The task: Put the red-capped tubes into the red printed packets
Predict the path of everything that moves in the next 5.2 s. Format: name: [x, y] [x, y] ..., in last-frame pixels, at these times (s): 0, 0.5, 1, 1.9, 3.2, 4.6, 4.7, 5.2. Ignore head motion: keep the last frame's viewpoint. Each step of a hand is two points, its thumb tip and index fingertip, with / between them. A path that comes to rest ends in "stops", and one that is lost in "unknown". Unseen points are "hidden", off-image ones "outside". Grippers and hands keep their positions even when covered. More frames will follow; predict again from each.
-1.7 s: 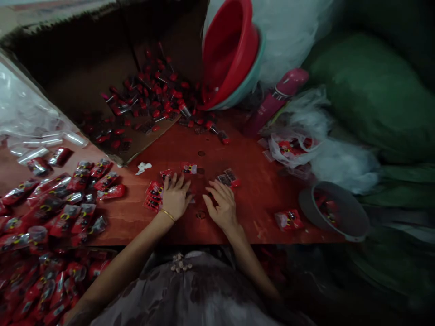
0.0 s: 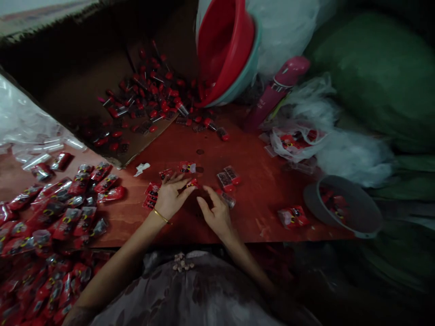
red printed packet: [192, 184] [194, 188] [194, 192] [190, 189] [191, 181] [165, 189] [138, 187] hidden
red-capped tube: [227, 198] [227, 198] [227, 198] [223, 197] [207, 196] [160, 191] hidden hidden
left hand: [192, 188]/[193, 180] [196, 190]/[193, 196] [198, 192]/[197, 196] [188, 185]/[181, 192] [202, 195]/[195, 192] [171, 190]/[178, 187] [139, 186]/[146, 184] [179, 175]/[179, 166]
right hand: [200, 198]/[200, 188] [201, 189]/[199, 197] [201, 192]/[200, 203] [223, 204]/[224, 193] [205, 202]/[207, 187] [175, 200]/[180, 204] [178, 196]/[180, 194] [207, 190]/[209, 184]

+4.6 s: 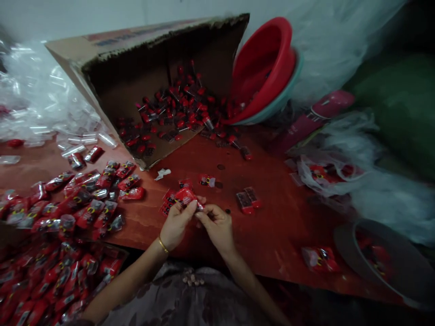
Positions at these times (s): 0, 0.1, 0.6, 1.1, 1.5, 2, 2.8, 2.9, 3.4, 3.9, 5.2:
red printed packet: [189, 198] [165, 191] hidden hidden hidden hidden hidden hidden hidden hidden hidden
red printed packet: [207, 181] [207, 181] [207, 181] [210, 180] [209, 181] [218, 188] [215, 194] [212, 197] [211, 199] [203, 202] [211, 197]
red-capped tube: [244, 202] [244, 202] [244, 202] [242, 200] [236, 191] [251, 203] [251, 203] [251, 203] [251, 203] [223, 227] [228, 215]
left hand: [197, 201]/[201, 199] [166, 190]/[171, 190] [200, 186]/[201, 177] [209, 182]/[209, 175] [207, 184]/[209, 171] [212, 191]/[216, 186] [213, 198]/[212, 197] [212, 195]/[208, 197] [208, 192]/[203, 195] [201, 193]/[198, 197] [218, 209]/[207, 202]
right hand: [197, 212]/[200, 216] [200, 208]/[201, 206] [226, 208]/[229, 201] [233, 208]/[236, 201] [225, 199]/[225, 192] [224, 194]/[222, 187] [221, 199]/[214, 206] [229, 198]/[218, 200] [245, 214]/[241, 200] [225, 233]/[220, 216] [221, 218]/[225, 207]

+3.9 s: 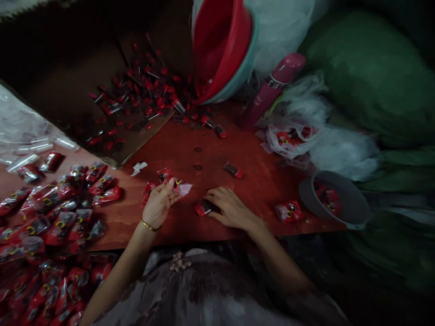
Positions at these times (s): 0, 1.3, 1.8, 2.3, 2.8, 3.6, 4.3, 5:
red printed packet: [179, 188] [187, 182] [184, 179] [181, 176] [180, 171] [184, 174] [169, 170] [183, 175]
red-capped tube: [204, 207] [204, 196] [201, 195] [197, 193] [194, 188] [195, 188] [194, 188] [197, 199]
left hand: [175, 180]/[175, 185] [195, 192]/[186, 188] [190, 187]/[187, 189] [192, 185]/[191, 184] [186, 184]/[193, 186] [177, 176]/[184, 182] [169, 167]/[166, 175] [182, 173]/[179, 182]
right hand: [209, 211]/[202, 198] [201, 199]/[203, 188] [197, 196]/[200, 187] [192, 194]/[193, 185] [197, 191]/[194, 193] [199, 192]/[197, 197] [197, 198]/[202, 184] [206, 196]/[201, 211]

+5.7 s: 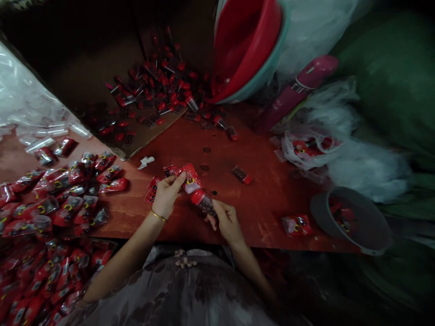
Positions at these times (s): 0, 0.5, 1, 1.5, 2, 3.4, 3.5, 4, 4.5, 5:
red printed packet: [190, 178] [196, 184] [197, 180] [201, 177] [200, 177] [190, 203] [185, 203] [170, 198] [199, 208] [202, 214]
red-capped tube: [203, 202] [205, 204] [209, 197] [209, 196] [208, 197] [203, 218] [200, 219] [208, 221] [223, 199] [218, 189]
left hand: [190, 174]/[187, 180] [194, 181]/[195, 189] [205, 191]/[199, 189] [204, 189]/[205, 194] [205, 190]/[207, 199] [200, 222]/[199, 215] [192, 216]/[194, 215] [175, 195]/[175, 194] [203, 205]/[201, 208] [205, 219]/[204, 222]
right hand: [213, 200]/[209, 218] [214, 200]/[205, 216] [218, 195]/[212, 215] [218, 196]/[206, 212] [216, 196]/[203, 210] [212, 219]/[200, 236] [209, 219]/[197, 238] [221, 220]/[205, 230] [226, 204]/[221, 211] [206, 213]/[201, 205]

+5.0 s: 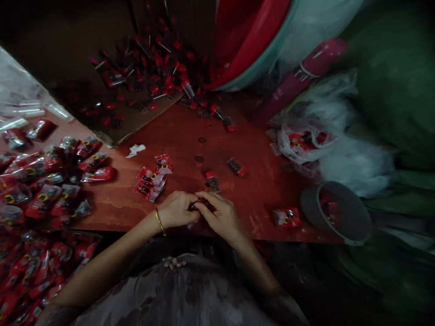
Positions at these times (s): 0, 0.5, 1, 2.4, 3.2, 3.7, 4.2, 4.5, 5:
red printed packet: [194, 206] [190, 192] [178, 192] [180, 185] [185, 181] [154, 183] hidden hidden hidden
red-capped tube: [212, 181] [212, 181] [212, 187] [199, 197] [193, 191] hidden hidden hidden hidden
left hand: [197, 211]/[196, 214] [193, 189]/[191, 190] [178, 185]/[179, 195] [190, 187]/[185, 180] [191, 185]/[190, 188] [162, 187]/[165, 190] [22, 180]/outside [150, 179]/[147, 167] [152, 177]/[152, 169]
right hand: [199, 204]/[194, 196] [202, 192]/[200, 195] [217, 190]/[213, 182] [193, 200]/[196, 196] [188, 198]/[190, 184] [182, 193]/[180, 186] [184, 187]/[180, 187] [174, 180]/[171, 172] [167, 167]/[165, 166]

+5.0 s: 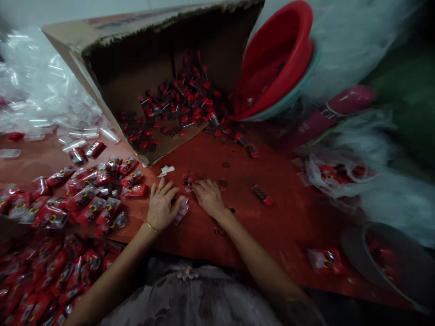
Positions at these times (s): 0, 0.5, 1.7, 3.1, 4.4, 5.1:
red printed packet: [190, 183] [191, 187] [179, 200] [191, 200] [212, 198] [214, 196]
stack of red printed packets: [180, 208] [180, 208] [175, 207] [188, 206] [192, 194] [192, 194]
left hand: [182, 197]/[181, 189] [189, 177]/[181, 176] [181, 211]/[174, 216] [187, 201]/[189, 199] [215, 204]/[214, 203] [214, 196]/[208, 197]
right hand: [194, 189]/[191, 187] [197, 183]/[198, 178] [180, 203]/[185, 197] [206, 201]/[203, 202] [221, 201]/[217, 214] [267, 200]/[263, 196]

